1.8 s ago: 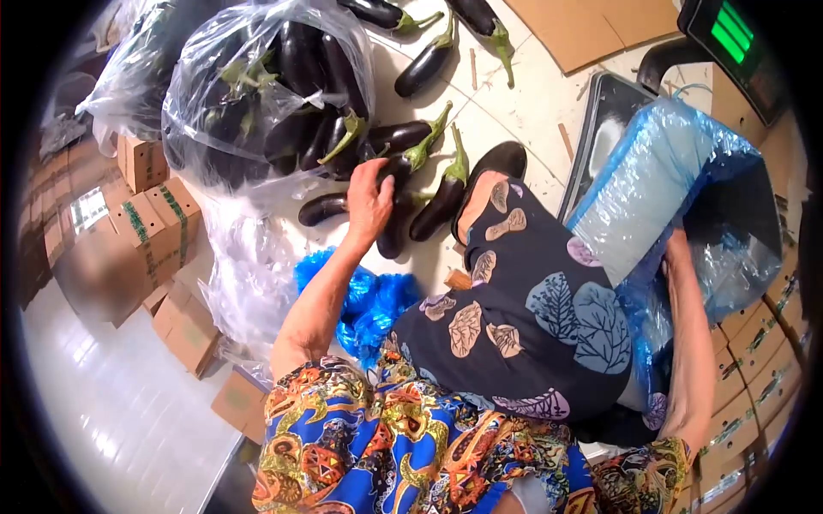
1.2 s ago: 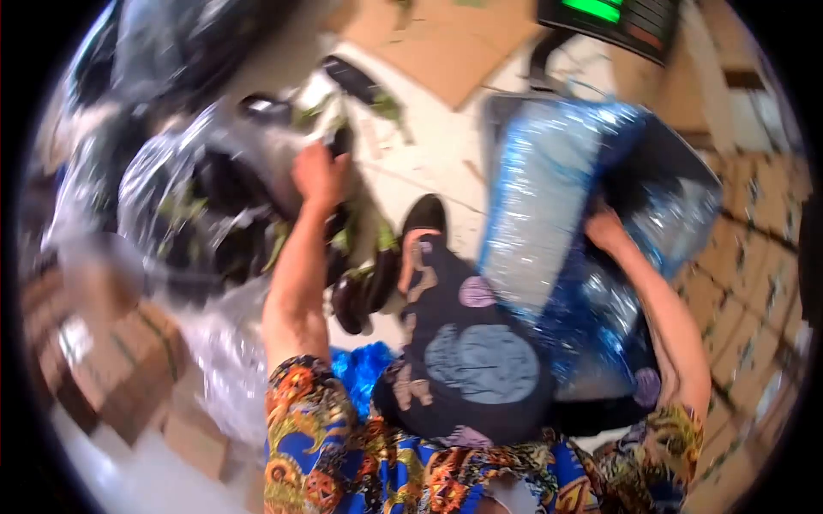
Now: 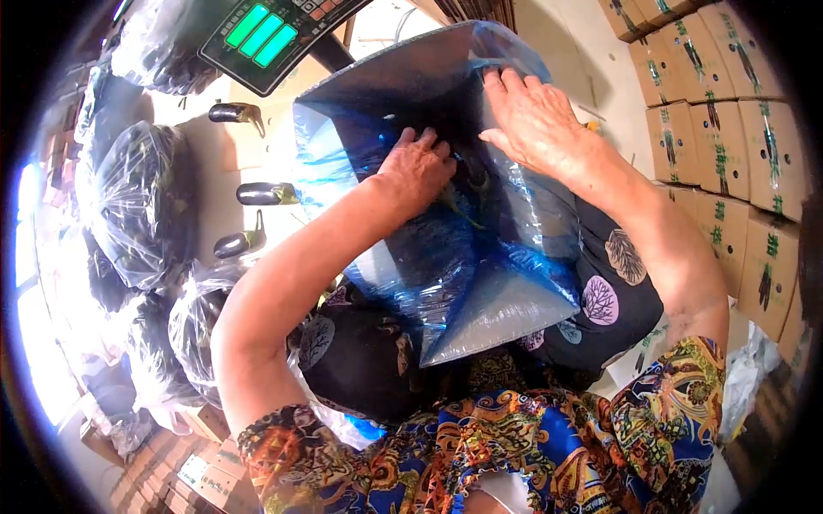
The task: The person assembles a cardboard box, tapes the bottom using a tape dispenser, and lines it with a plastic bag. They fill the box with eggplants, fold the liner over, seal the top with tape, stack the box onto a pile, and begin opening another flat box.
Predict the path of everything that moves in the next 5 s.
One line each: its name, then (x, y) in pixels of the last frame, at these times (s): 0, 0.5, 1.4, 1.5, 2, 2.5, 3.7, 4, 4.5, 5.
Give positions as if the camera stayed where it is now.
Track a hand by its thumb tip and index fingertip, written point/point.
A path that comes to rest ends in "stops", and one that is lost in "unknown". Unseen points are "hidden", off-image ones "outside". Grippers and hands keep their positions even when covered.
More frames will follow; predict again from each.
dark eggplant with long green stem: (437, 173) (447, 177) (459, 207) (464, 218) (465, 221) hidden hidden hidden hidden hidden
dark purple eggplant: (356, 316) (356, 316) (356, 316) (356, 316) (356, 316) (356, 316) (481, 219) (496, 205) (381, 274) hidden
plump purple eggplant: hidden hidden hidden hidden hidden hidden hidden (317, 285) (248, 255) (466, 216)
left hand: (430, 177)/(443, 167) (444, 179)/(466, 169) (469, 240)/(447, 203) (467, 250)/(454, 216) (459, 241)/(461, 221) (296, 286)/(293, 277) (270, 235)/(270, 213) (315, 297)/(310, 281) (228, 267)/(226, 241) (281, 296)/(287, 285)
right hand: (495, 128)/(499, 80) (477, 138)/(475, 130) (541, 204)/(530, 151) (536, 210)/(529, 155) (529, 196)/(534, 167) (447, 250)/(430, 227) (433, 211)/(435, 172) (504, 172)/(487, 153) (358, 234)/(315, 154) (454, 215)/(446, 153)

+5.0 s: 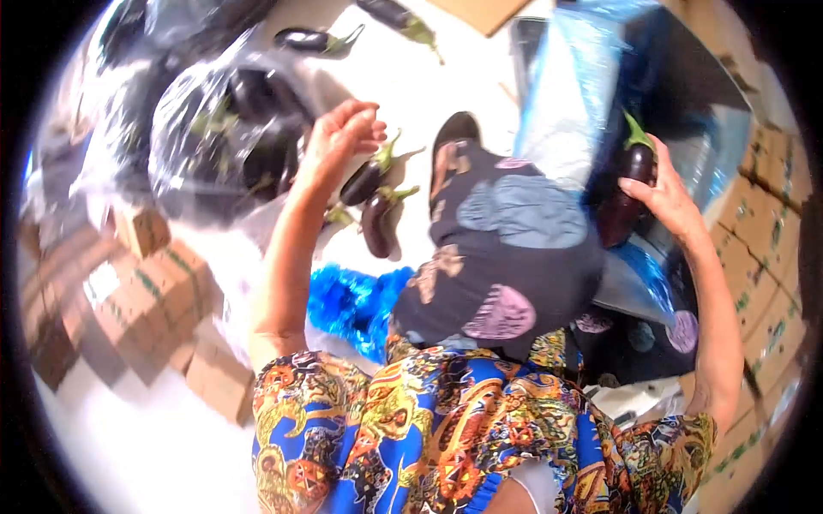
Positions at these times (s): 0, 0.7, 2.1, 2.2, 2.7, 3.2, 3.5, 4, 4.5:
plump purple eggplant: (628, 190) (623, 197) (614, 180) (618, 182) (626, 178) (626, 178) (626, 178) hidden hidden
glossy dark eggplant: (364, 180) (388, 152) (648, 146) (641, 160) (590, 164) (600, 187) hidden hidden hidden
clear plastic bag of eggplants: (231, 139) (231, 139) (231, 139) (231, 139) (231, 139) (231, 139) (231, 139) (231, 139) (212, 147)
left hand: (370, 113)/(378, 108) (395, 129)/(380, 116) (713, 133)/(681, 76) (705, 147)/(673, 97) (625, 164)/(628, 145) (342, 200)/(337, 190) (336, 235)/(322, 212) (298, 176)/(294, 167) (178, 162)/(170, 164)
right hand: (624, 182)/(643, 132) (618, 182)/(639, 131) (562, 210)/(568, 193) (581, 241)/(584, 227) (648, 195)/(652, 185) (607, 248)/(615, 193) (602, 232)/(613, 188) (617, 201)/(628, 178) (624, 195)/(633, 180)

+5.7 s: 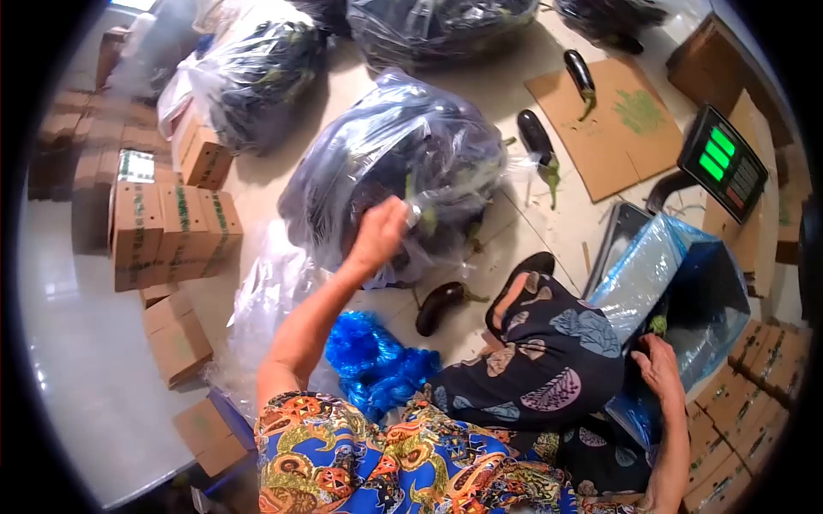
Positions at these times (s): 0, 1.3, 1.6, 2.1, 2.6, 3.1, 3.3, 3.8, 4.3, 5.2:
clear plastic bag of eggplants: (392, 173) (394, 163) (398, 160) (404, 156) (395, 151) (382, 156) (391, 149) stops
thick dark eggplant: hidden hidden hidden hidden hidden hidden hidden (421, 183) (440, 188) (633, 275)
left hand: (404, 206)/(399, 220) (430, 127)/(412, 101) (441, 124)/(431, 102) (448, 98)/(439, 100) (466, 119)/(462, 124) (501, 162)/(494, 150) (427, 148)/(432, 145) (415, 165)/(413, 155) (449, 185)/(447, 172) (661, 309)/(691, 272)
right hand: (640, 353)/(647, 340) (652, 336)/(656, 327) (649, 333)/(654, 324) (645, 334)/(650, 325) (646, 329)/(649, 320) (645, 337)/(648, 325) (648, 336)/(651, 324) (650, 338)/(654, 323) (660, 329)/(667, 317) (711, 329)/(715, 325)

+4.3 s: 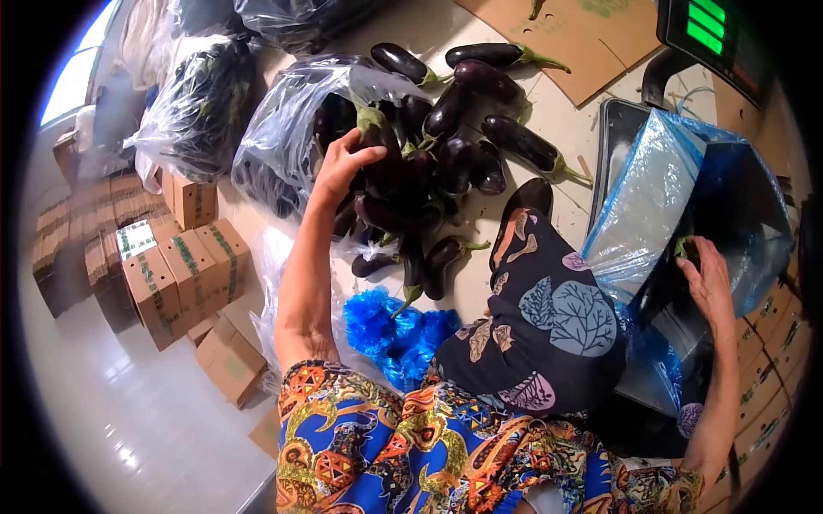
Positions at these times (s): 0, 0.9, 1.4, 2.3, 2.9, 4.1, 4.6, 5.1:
thick dark eggplant: (381, 154) (626, 214) (729, 241) (511, 176) (511, 176) (683, 227) (728, 189) (715, 223)
curved purple eggplant: (441, 263) hidden hidden (458, 233) (455, 231) hidden hidden hidden
left hand: (382, 151)/(382, 134) (667, 275)/(710, 214) (725, 242)/(765, 270) (453, 252)/(444, 222) (468, 143)/(482, 120) (714, 262)/(752, 257) (746, 244)/(774, 211) (739, 250)/(756, 250)
right hand: (687, 259)/(693, 241) (748, 260)/(753, 251) (773, 302)/(754, 267) (666, 262)/(666, 249) (677, 295)/(680, 272) (780, 285)/(769, 274) (776, 300)/(765, 298) (709, 314)/(698, 309)

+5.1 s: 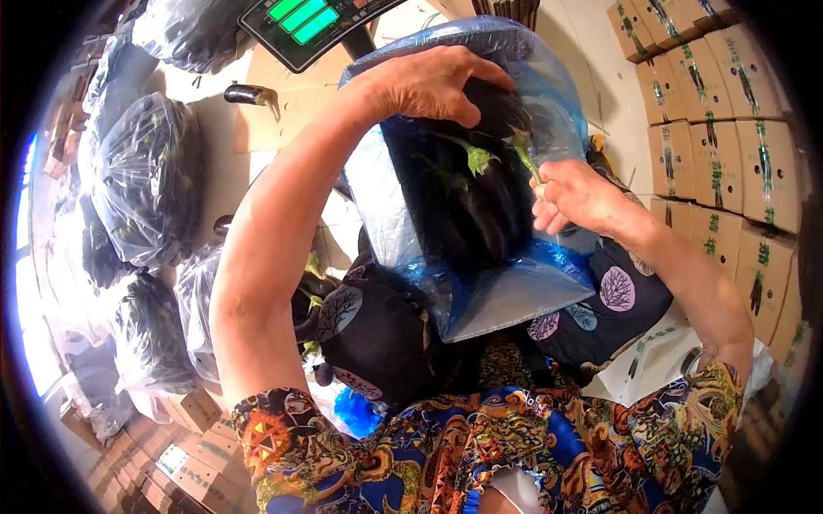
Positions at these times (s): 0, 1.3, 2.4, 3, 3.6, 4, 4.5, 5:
large purple eggplant: (356, 188) (356, 188) (295, 137) (497, 128) (512, 152) (509, 161) stops
long dark eggplant: (271, 166) (271, 166) (271, 166) (271, 166) (271, 166) (271, 166) (262, 153) (459, 149)
left hand: (469, 118)/(506, 87) (314, 118)/(313, 89) (297, 178)/(270, 141) (491, 212)/(446, 112) (490, 185)/(477, 149) (290, 170)/(278, 142) (246, 171)/(245, 158) (467, 233)/(475, 220)
right hand: (535, 187)/(531, 193) (525, 158)/(508, 130) (469, 163)/(458, 133) (511, 145)/(486, 89) (505, 154)/(474, 125) (500, 161)/(470, 129) (505, 155)/(478, 128) (507, 146)/(493, 128)

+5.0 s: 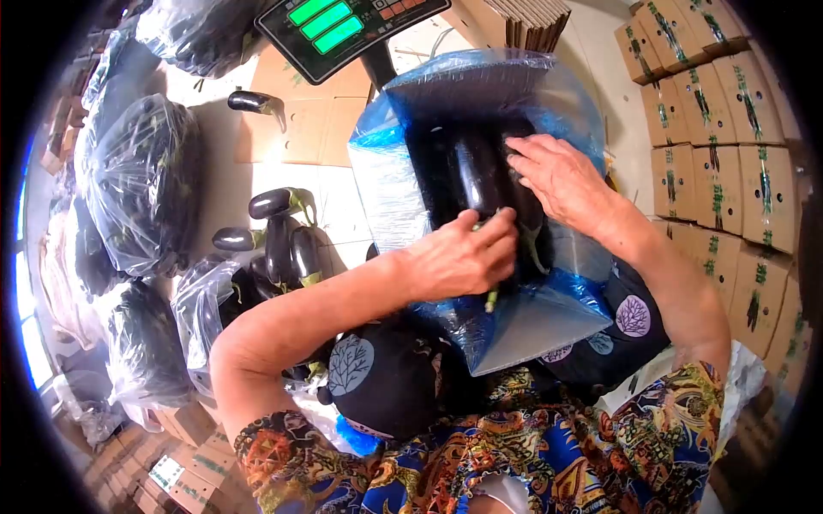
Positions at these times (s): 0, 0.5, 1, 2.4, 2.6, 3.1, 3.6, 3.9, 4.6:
glossy dark eggplant: (278, 247) (278, 247) (277, 240) (364, 259) (364, 259) (364, 259) (364, 259) hidden hidden
slender dark eggplant: hidden hidden hidden (262, 287) (262, 287) (265, 283) (254, 260) (334, 210) (458, 214)
left hand: (488, 264)/(497, 251) (492, 271)/(499, 264) (285, 255)/(265, 250) (239, 292)/(233, 299) (238, 280)/(245, 283) (274, 283)/(264, 306) (263, 280)/(267, 270) (354, 263)/(283, 149) (451, 220)/(458, 199)
right hand: (529, 179)/(516, 159) (487, 200)/(448, 169) (490, 212)/(452, 169) (503, 202)/(452, 165) (505, 201)/(454, 163) (505, 200)/(453, 164) (498, 208)/(454, 168) (508, 199)/(471, 165) (515, 192)/(474, 163)

